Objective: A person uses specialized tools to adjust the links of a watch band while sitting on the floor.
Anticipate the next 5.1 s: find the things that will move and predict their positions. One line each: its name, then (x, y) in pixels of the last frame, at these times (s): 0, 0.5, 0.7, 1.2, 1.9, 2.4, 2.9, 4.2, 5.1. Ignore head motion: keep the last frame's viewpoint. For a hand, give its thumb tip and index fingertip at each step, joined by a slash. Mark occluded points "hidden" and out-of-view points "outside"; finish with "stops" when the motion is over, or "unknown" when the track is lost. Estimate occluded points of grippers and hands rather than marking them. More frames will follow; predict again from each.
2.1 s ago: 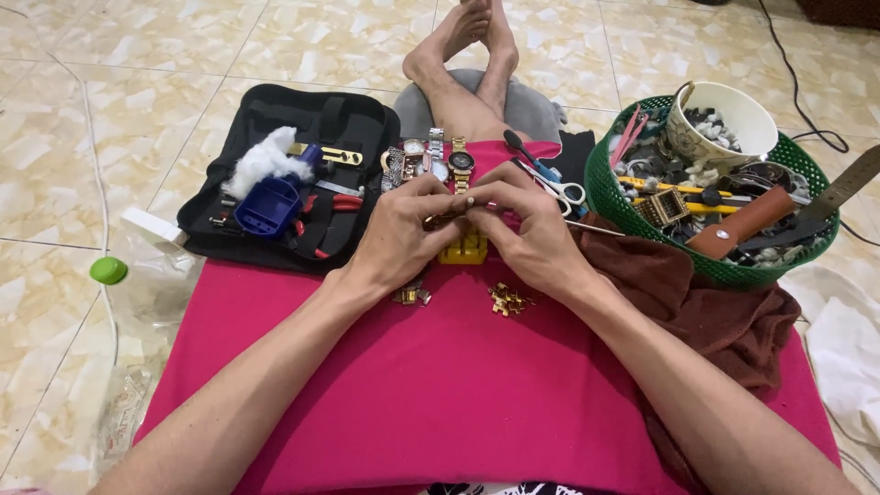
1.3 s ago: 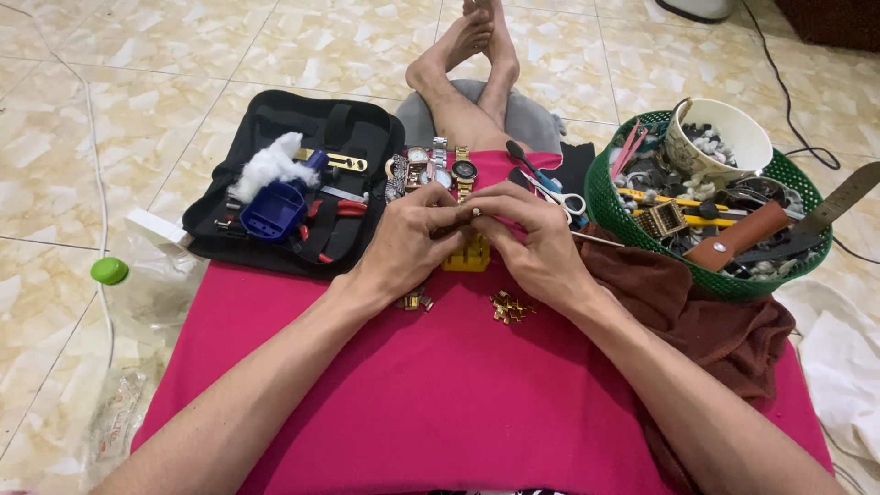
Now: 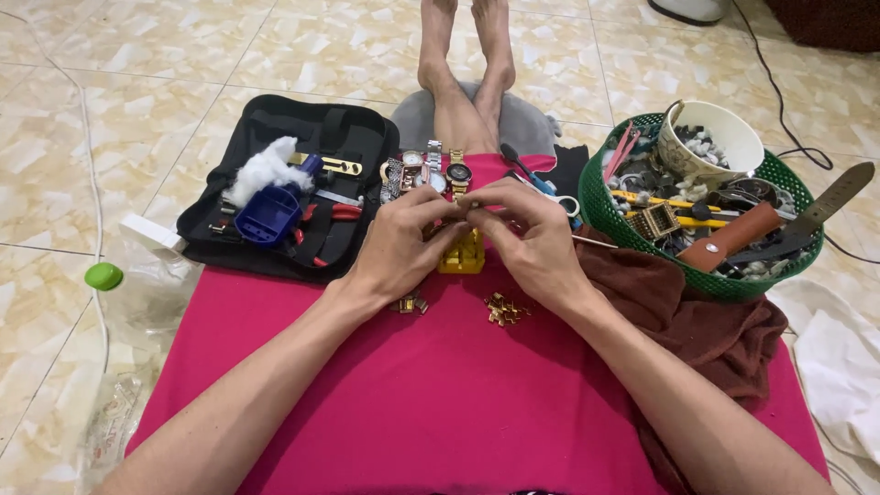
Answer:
gold watch band section: (437, 228) (442, 237) (442, 237) (446, 234) (444, 236) (445, 236) (443, 238) (433, 198) (429, 204)
left hand: (460, 227)/(466, 216) (468, 229)/(469, 225) (470, 231)/(473, 225) (466, 233)/(468, 231) (467, 234)/(469, 231) (468, 235)/(469, 239) (472, 236)/(470, 236) (428, 207)/(444, 190) (438, 213)/(448, 201)
right hand: (472, 214)/(460, 198) (462, 215)/(483, 213) (466, 220)/(481, 216) (474, 225)/(470, 214) (471, 229)/(465, 215) (467, 226)/(478, 214) (464, 215)/(472, 199) (468, 253)/(464, 242) (420, 322)/(425, 314)

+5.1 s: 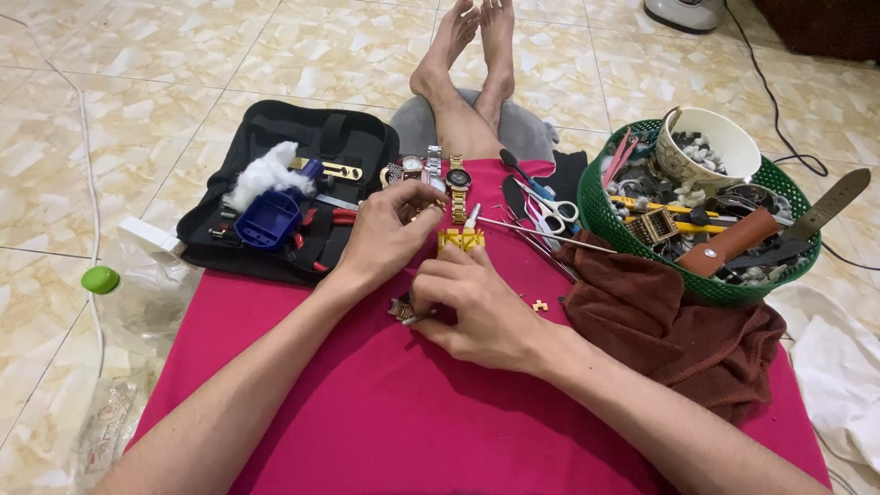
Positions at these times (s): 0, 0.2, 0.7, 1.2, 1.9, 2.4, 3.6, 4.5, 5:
gold watch band section: (429, 206) (435, 209) (443, 228) (453, 227) (461, 221) (461, 228) stops
left hand: (437, 215)/(448, 203) (443, 221)/(451, 203) (456, 238)/(466, 216) (461, 244)/(474, 221) (457, 233)/(467, 204) (449, 231)/(459, 221) (446, 234)/(447, 228) (450, 234)/(446, 235) (449, 234)/(454, 231)
right hand: (419, 323)/(424, 316) (443, 306)/(448, 294) (487, 228)/(483, 216) (490, 221)/(488, 218) (482, 236)/(494, 234) (481, 235)/(493, 233) (480, 231)/(490, 229) (479, 214)/(473, 203) (473, 216)/(468, 204)

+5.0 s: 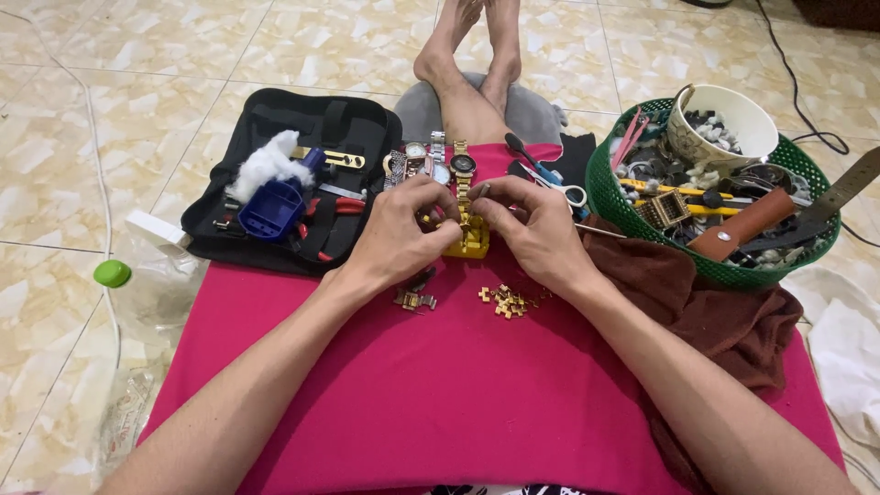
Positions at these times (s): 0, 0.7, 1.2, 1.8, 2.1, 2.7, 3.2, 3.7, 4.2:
small watchmaker's hammer: (583, 227) (583, 227) (533, 214) (530, 197) (523, 186) (529, 180) (526, 187) (538, 169) (543, 173)
left hand: (452, 224)/(457, 221) (472, 204)/(479, 185) (472, 207)/(476, 195) (473, 207)/(477, 196) (475, 207)/(477, 197) (472, 211)/(471, 203) stops
right hand: (476, 206)/(471, 193) (479, 207)/(472, 202) (515, 218)/(513, 206) (542, 201)/(534, 194) (535, 195)/(520, 184) (538, 180)/(524, 172) (536, 186)/(523, 186) (558, 172)/(542, 170) (559, 177)/(544, 175)

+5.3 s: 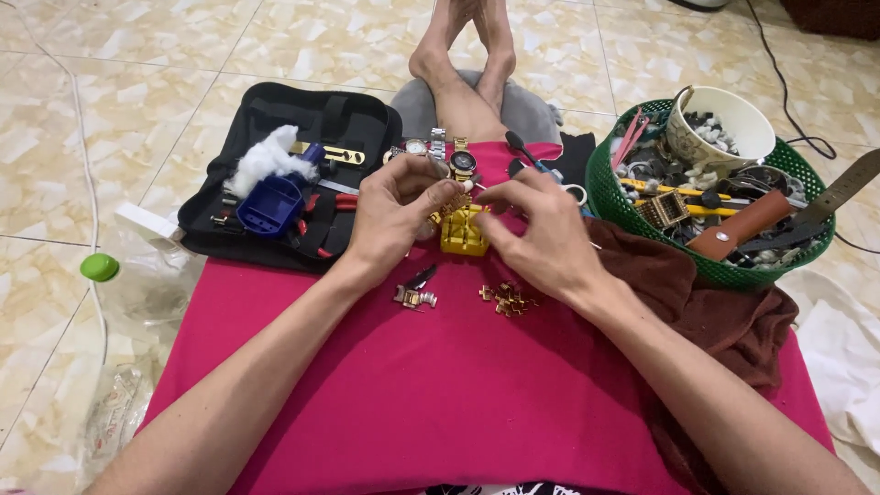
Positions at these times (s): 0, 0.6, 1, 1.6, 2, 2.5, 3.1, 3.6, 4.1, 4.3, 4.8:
small watchmaker's hammer: (520, 212) (568, 231) stops
metal pin punch: (440, 169) (439, 175) (435, 179) (435, 176) (434, 173) (433, 186) (432, 186) (432, 194) (441, 177) (446, 174) (448, 169)
small gold band link: hidden hidden hidden hidden hidden (470, 203) (473, 294) stops
left hand: (453, 186)/(444, 173) (466, 201)/(461, 187) (458, 201)/(455, 188) (459, 193)/(450, 203) (457, 184)/(451, 198) (463, 199)/(456, 197) (466, 200)/(457, 194) (464, 203)/(455, 194) (460, 188)/(459, 187) (456, 186)/(462, 178) (454, 177)/(457, 171)
right hand: (482, 218)/(479, 204) (487, 230)/(480, 228) (502, 281)/(507, 283) (460, 222)/(455, 216) (459, 223)/(455, 220) (472, 212)/(469, 215) (490, 230)/(487, 232) (456, 224)/(459, 206) (465, 222)/(469, 211) stops

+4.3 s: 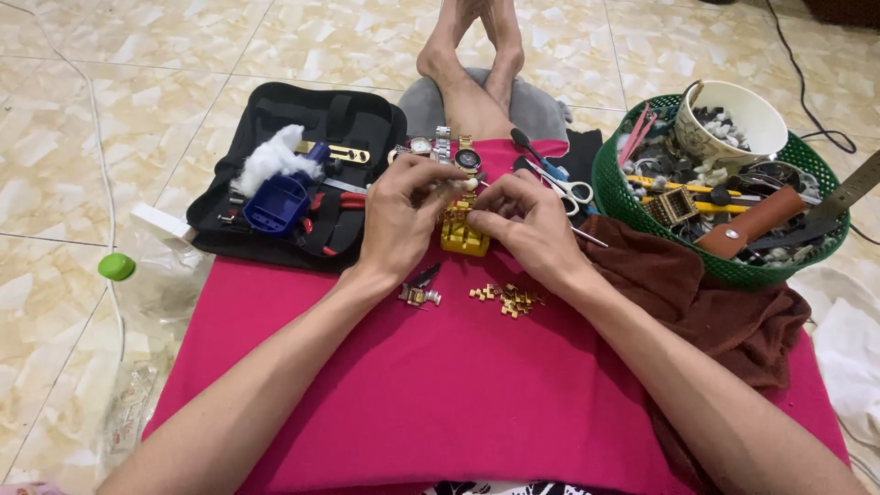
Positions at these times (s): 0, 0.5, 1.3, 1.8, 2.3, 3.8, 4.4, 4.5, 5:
metal pin punch: (451, 172) (453, 168) (453, 171) (451, 169) (454, 162) (445, 154) (449, 164) (448, 165) (448, 174)
left hand: (461, 184)/(466, 176) (459, 175)/(462, 169) (464, 180)/(461, 175) (462, 176)/(452, 179) (461, 169)/(447, 170) (461, 165)/(447, 180) (456, 179)/(449, 195) (455, 181)/(450, 196) (464, 196)/(466, 186)

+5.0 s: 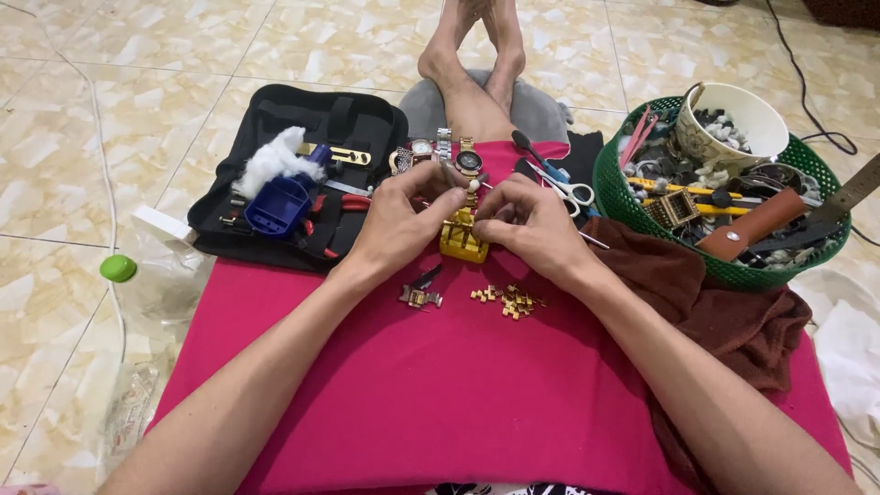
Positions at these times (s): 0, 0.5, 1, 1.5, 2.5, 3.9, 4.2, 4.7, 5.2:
small watchmaker's hammer: (580, 234) (580, 234) (580, 234) (580, 234) (523, 198) (521, 204) (523, 211) stops
metal pin punch: (448, 175) (456, 187) (460, 194) (461, 195) (469, 201) (468, 204) (468, 202) (453, 181) (443, 169)
gold watch band section: (463, 223) (471, 220) (475, 221) (475, 221) (474, 223) (473, 223) (472, 223) (467, 210) (463, 201)
left hand: (464, 196)/(466, 186) (464, 209)/(471, 192) (465, 217)/(474, 202) (462, 220)/(471, 203) (472, 218)/(472, 210) (470, 221)/(473, 215) (469, 220)/(470, 215) (466, 198)/(464, 196) (456, 183)/(459, 182)
right hand: (477, 230)/(478, 217) (490, 223)/(480, 210) (489, 215)/(480, 204) (491, 215)/(484, 203) (518, 201)/(518, 194) (514, 205)/(513, 203) (506, 209)/(511, 198) (491, 213)/(485, 200) (481, 238)/(481, 238)

